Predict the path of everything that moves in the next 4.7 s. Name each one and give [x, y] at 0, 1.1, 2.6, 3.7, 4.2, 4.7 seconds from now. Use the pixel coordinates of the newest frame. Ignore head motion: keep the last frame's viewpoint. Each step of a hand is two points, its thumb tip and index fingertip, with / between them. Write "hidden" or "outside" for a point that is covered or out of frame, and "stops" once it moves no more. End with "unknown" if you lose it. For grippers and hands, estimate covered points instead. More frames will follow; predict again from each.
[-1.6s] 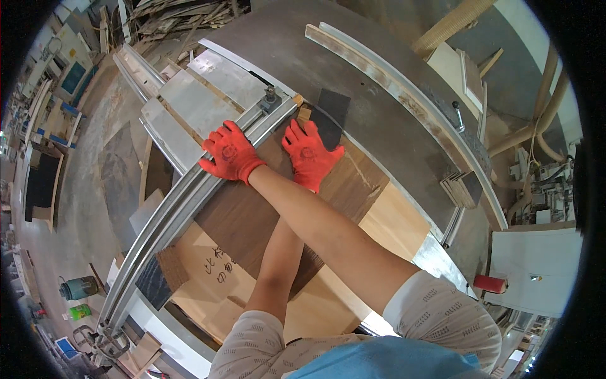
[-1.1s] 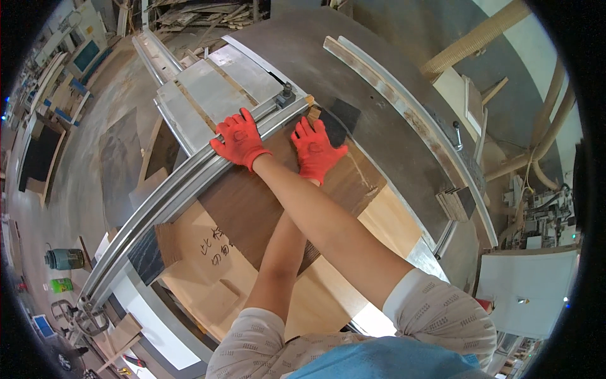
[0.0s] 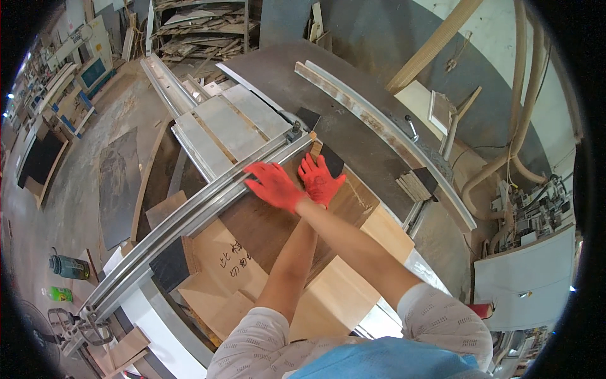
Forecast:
small black laminated board: [331, 161] [184, 277] [182, 250] [181, 245] stops
left hand: [343, 175]/[319, 157] [204, 295]/[174, 287] [195, 277]/[168, 232] [190, 269]/[170, 222] [189, 268]/[170, 224] [193, 265]/[172, 218]
right hand: [248, 184]/[247, 173] [366, 279]/[367, 276] stops

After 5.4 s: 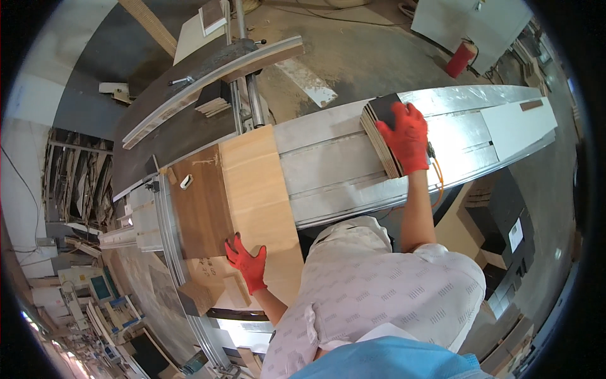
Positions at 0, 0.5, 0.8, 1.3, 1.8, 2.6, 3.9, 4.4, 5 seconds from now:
small black laminated board: [386, 118] [385, 111] [277, 141] [190, 146] [179, 160] [175, 161] [165, 168] stops
left hand: [264, 248]/[237, 234] [255, 236]/[230, 224] [229, 208]/[206, 206] [200, 168]/[173, 183] [194, 164]/[174, 179] [198, 159]/[180, 169] [189, 166]/[172, 176] stops
right hand: [383, 121]/[395, 107] [387, 133]/[401, 106] [287, 126]/[283, 122] [194, 134]/[198, 133] [197, 150]/[198, 140] [165, 190]/[160, 181] [167, 239]/[163, 232] stops

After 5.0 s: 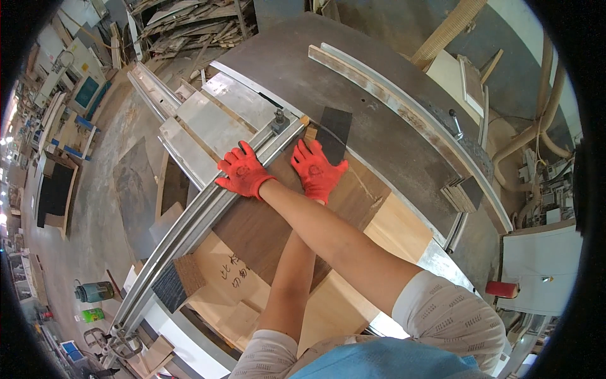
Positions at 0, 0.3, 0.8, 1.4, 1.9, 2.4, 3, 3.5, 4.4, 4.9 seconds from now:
sliding saw table with fence and wooden jig: [289, 220] [289, 217] [291, 216] [291, 216] [291, 216] [291, 216] [294, 218] [285, 214] [307, 236] [317, 250]
small black laminated board: [332, 137] [334, 137] [351, 142] [341, 148] [325, 142] [319, 140] [321, 143] [321, 143] [321, 143] [338, 156]
black board offcuts: hidden hidden hidden [352, 123] [484, 170] [479, 191] [494, 203] stops
left hand: [344, 160]/[316, 142] [344, 159]/[315, 139] [351, 160]/[322, 140] [345, 160]/[316, 139] [343, 157]/[315, 136] [339, 156]/[312, 137] [224, 170]/[202, 165] [230, 169]/[204, 164] [251, 193]/[223, 183] [371, 195]/[343, 174]
right hand: [217, 181]/[222, 166] [220, 180]/[221, 163] [349, 107]/[326, 99] [371, 127]/[350, 103] [484, 192]/[493, 164] [475, 211]/[485, 188] [347, 223]/[347, 189] [303, 190]/[307, 155] [351, 238]/[359, 217] [388, 306]/[393, 294]

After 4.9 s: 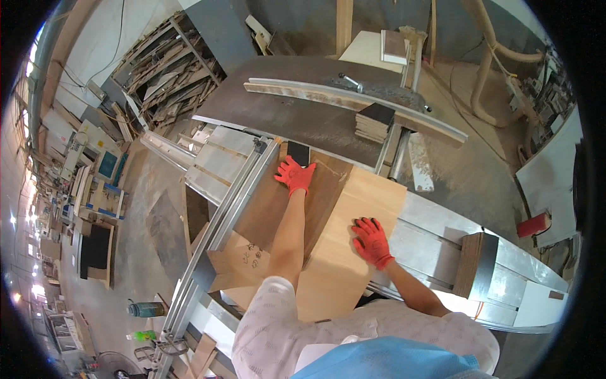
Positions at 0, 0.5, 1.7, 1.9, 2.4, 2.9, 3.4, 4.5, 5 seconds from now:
small black laminated board: [298, 154] [335, 219] [197, 255] [197, 255] [196, 257] [198, 253] [197, 255] [194, 264] [193, 263]
left hand: [312, 165]/[287, 157] [341, 242]/[322, 228] [202, 278]/[191, 258] [202, 278]/[191, 258] [202, 277]/[189, 256] [207, 272]/[185, 248] [206, 272]/[184, 248] [206, 277]/[191, 256] [288, 259]/[265, 240]
right hand: [355, 241]/[353, 227] [357, 233]/[355, 224] [351, 230]/[349, 221] [350, 230]/[349, 221] [350, 230]/[347, 221] [350, 230]/[348, 220] [350, 229]/[348, 220] [348, 231]/[344, 221] [350, 224]/[347, 214]

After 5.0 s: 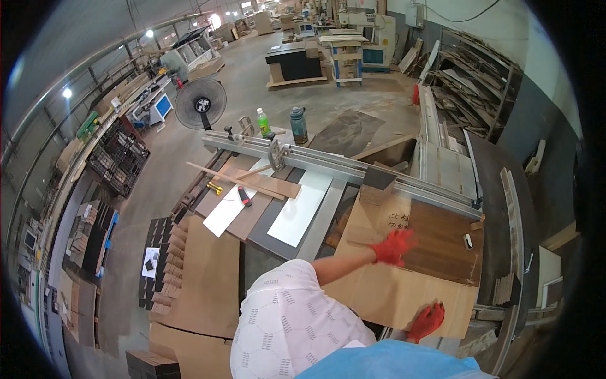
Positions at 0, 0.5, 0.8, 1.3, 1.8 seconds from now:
left hand: [399, 264]/[414, 241] [390, 301]/[402, 284] [393, 295]/[403, 284] [387, 287]/[399, 277] [393, 325]/[410, 311]
right hand: [430, 309]/[437, 304] outside outside outside outside

